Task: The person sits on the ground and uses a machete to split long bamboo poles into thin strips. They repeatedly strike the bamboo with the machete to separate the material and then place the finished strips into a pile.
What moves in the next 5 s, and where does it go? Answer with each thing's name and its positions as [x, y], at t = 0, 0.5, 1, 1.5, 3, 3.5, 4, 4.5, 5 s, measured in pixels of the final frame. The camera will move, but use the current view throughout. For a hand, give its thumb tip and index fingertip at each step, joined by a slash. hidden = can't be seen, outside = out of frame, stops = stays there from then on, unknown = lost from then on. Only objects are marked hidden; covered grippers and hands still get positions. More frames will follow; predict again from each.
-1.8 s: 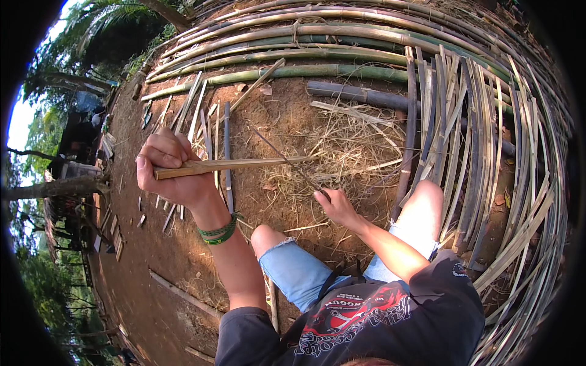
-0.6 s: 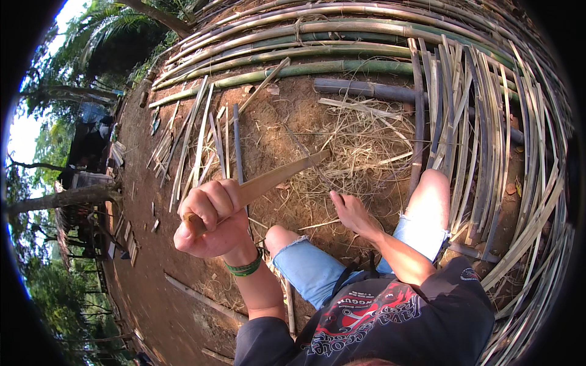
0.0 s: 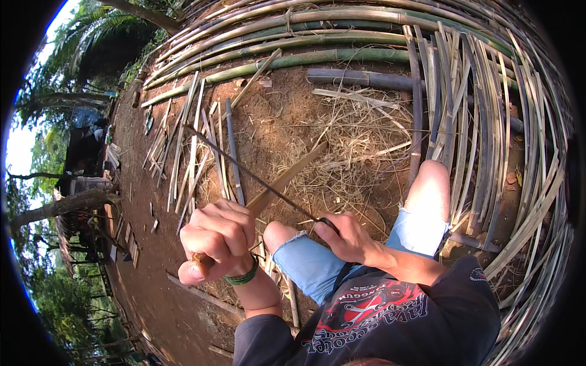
machete: [261, 183] [282, 165] [326, 159] [333, 155] [298, 30] [391, 50] [353, 77] [325, 174] [321, 199]
tan bamboo strip: [267, 196] [256, 189] [262, 180] [258, 181] [275, 95] [324, 85] [240, 165] [191, 217] [222, 208]
left hand: [199, 273]/[222, 257] [170, 250]/[196, 243] [164, 240]/[192, 236] [163, 244]/[189, 241] [199, 142]/[201, 132] [243, 178]/[275, 151] [163, 228]/[170, 214] [192, 232]/[227, 206] [228, 216]/[259, 202]
right hand: [322, 219]/[329, 229] [321, 199]/[330, 208] [340, 178]/[348, 193] [343, 176]/[349, 191] [283, 124]/[290, 110] [340, 68]/[344, 73] [343, 104]/[335, 117] [343, 189]/[347, 208] [335, 215]/[341, 229]

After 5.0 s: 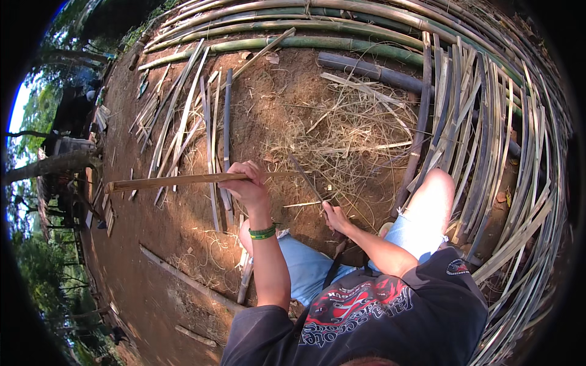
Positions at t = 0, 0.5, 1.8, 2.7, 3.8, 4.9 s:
machete: [311, 185] [317, 191] [322, 190] [327, 188] [337, 177] [351, 164]
tan bamboo strip: [211, 178] [208, 200] [200, 183] [219, 187] [221, 147] [225, 188]
left hand: [216, 187]/[251, 176] [195, 204]/[229, 190] [181, 194]/[209, 177] [214, 177]/[234, 179] [214, 151]/[232, 145] [198, 219]/[203, 217]
right hand: [324, 203]/[328, 219] [324, 209]/[330, 224] [331, 202]/[336, 218] [327, 201]/[332, 210] [337, 188]/[341, 203] [362, 179]/[369, 191]

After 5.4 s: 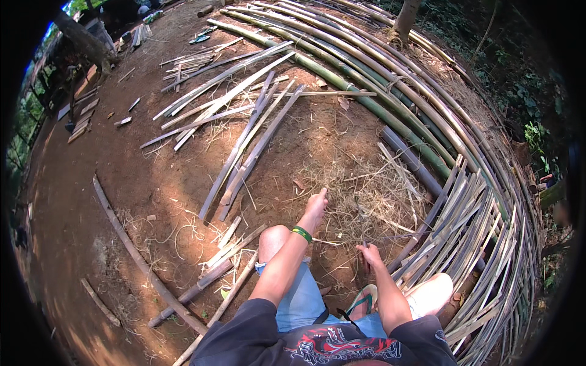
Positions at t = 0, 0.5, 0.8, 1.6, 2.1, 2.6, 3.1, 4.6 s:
machete: [363, 238] hidden hidden [362, 223] [376, 220] [369, 220] [357, 218] [366, 222]
gray-backed bamboo strip: hidden hidden hidden [453, 256] [453, 256] [460, 272] [458, 262] [470, 281]
left hand: [321, 187]/[322, 196] [373, 241]/[375, 251] [378, 231]/[384, 238] [357, 231]/[345, 238] [370, 226]/[363, 232] [363, 228]/[353, 234] [350, 226]/[336, 230] [357, 229]/[346, 236]
right hand: [357, 244]/[359, 250] [369, 250]/[363, 251] [386, 239]/[382, 242] [409, 279]/[413, 283] [436, 300]/[430, 302] [424, 331]/[415, 337] [416, 285]/[421, 283] [425, 352]/[422, 356]

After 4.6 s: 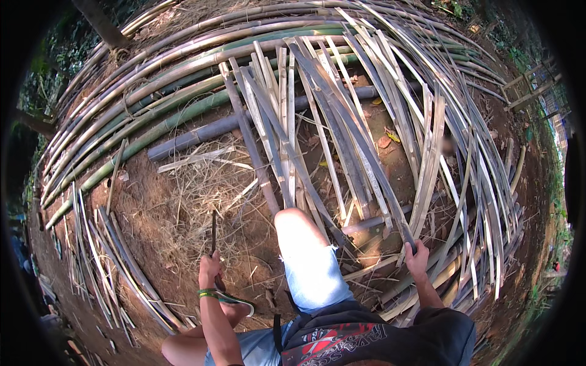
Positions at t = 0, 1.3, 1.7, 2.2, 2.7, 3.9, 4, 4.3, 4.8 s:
machete: [214, 237] [227, 249] [259, 290] [255, 285] [241, 247] [210, 282] [218, 323] [209, 287] [215, 281]
gray-backed bamboo strip: [363, 142] [191, 242] [192, 240] [189, 241] [177, 250] [199, 317] [199, 323] [196, 323] [186, 354]
left hand: [216, 251]/[218, 264] [225, 272]/[237, 264] [234, 266]/[240, 263] [230, 266]/[234, 267] [209, 278]/[217, 280] [232, 347]/[237, 341] [231, 347]/[241, 350] [230, 346]/[245, 361] outside/[215, 360]
right hand: [408, 241]/[411, 245] [229, 263]/[227, 263] [242, 261]/[240, 258] [242, 267]/[240, 274] [244, 267]/[254, 268] [239, 293]/[251, 283] [248, 310]/[258, 297] [240, 291]/[254, 281] [243, 283]/[257, 272]

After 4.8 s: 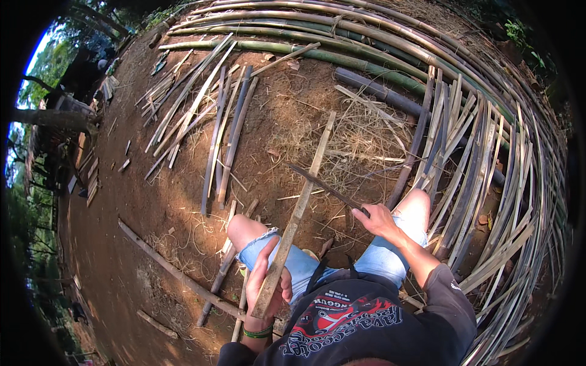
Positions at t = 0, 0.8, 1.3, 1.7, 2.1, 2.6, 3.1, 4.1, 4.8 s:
machete: [330, 190] [296, 197] [326, 181] [306, 202] [336, 199] [319, 188] [322, 180] [284, 206] [343, 176]
gray-backed bamboo strip: [299, 209] [318, 196] [310, 205] [275, 195] [263, 187] [265, 187] [248, 199] [292, 206] [283, 212]
left hand: [260, 260]/[281, 244] [305, 279]/[297, 273] [290, 299]/[284, 305] [213, 282]/[219, 280] [159, 286]/[174, 278] [161, 294]/[187, 295] [151, 318]/[188, 281] outside/[221, 326] [151, 355]/[201, 321]
right hand: [355, 210]/[365, 214] [329, 241]/[326, 252] [353, 221]/[356, 236] [338, 239]/[346, 245] [341, 216]/[349, 231] [319, 199]/[327, 212] [322, 191]/[330, 206] [328, 226]/[337, 232] [346, 191]/[354, 204]

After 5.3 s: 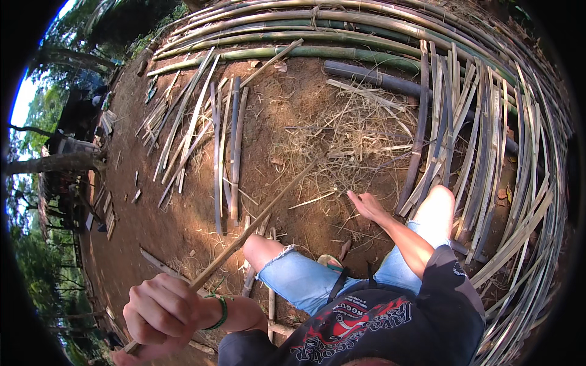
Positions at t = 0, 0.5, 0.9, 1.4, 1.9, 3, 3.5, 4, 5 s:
machete: [340, 182] [336, 187] [333, 183] [339, 183] [303, 169] [294, 83] [303, 158] [348, 74] [377, 79]
gray-backed bamboo strip: [244, 238] [277, 221] [283, 211] [274, 211] [225, 228] [312, 128] [317, 134] [322, 157] [322, 163]
left hand: [121, 360]/[160, 332] outside/[200, 358] outside/[195, 353] [131, 362]/[175, 340] [108, 341]/[135, 303] [298, 164]/[316, 169] [299, 184]/[313, 196] [304, 210]/[316, 222] [311, 219]/[319, 227]
right hand: [348, 194]/[360, 209] [348, 199]/[358, 212] [341, 193]/[352, 207] [348, 189]/[356, 205] [307, 197]/[312, 209] [313, 145]/[320, 146] [359, 155]/[368, 156] [390, 105]/[398, 106] [404, 121]/[412, 121]

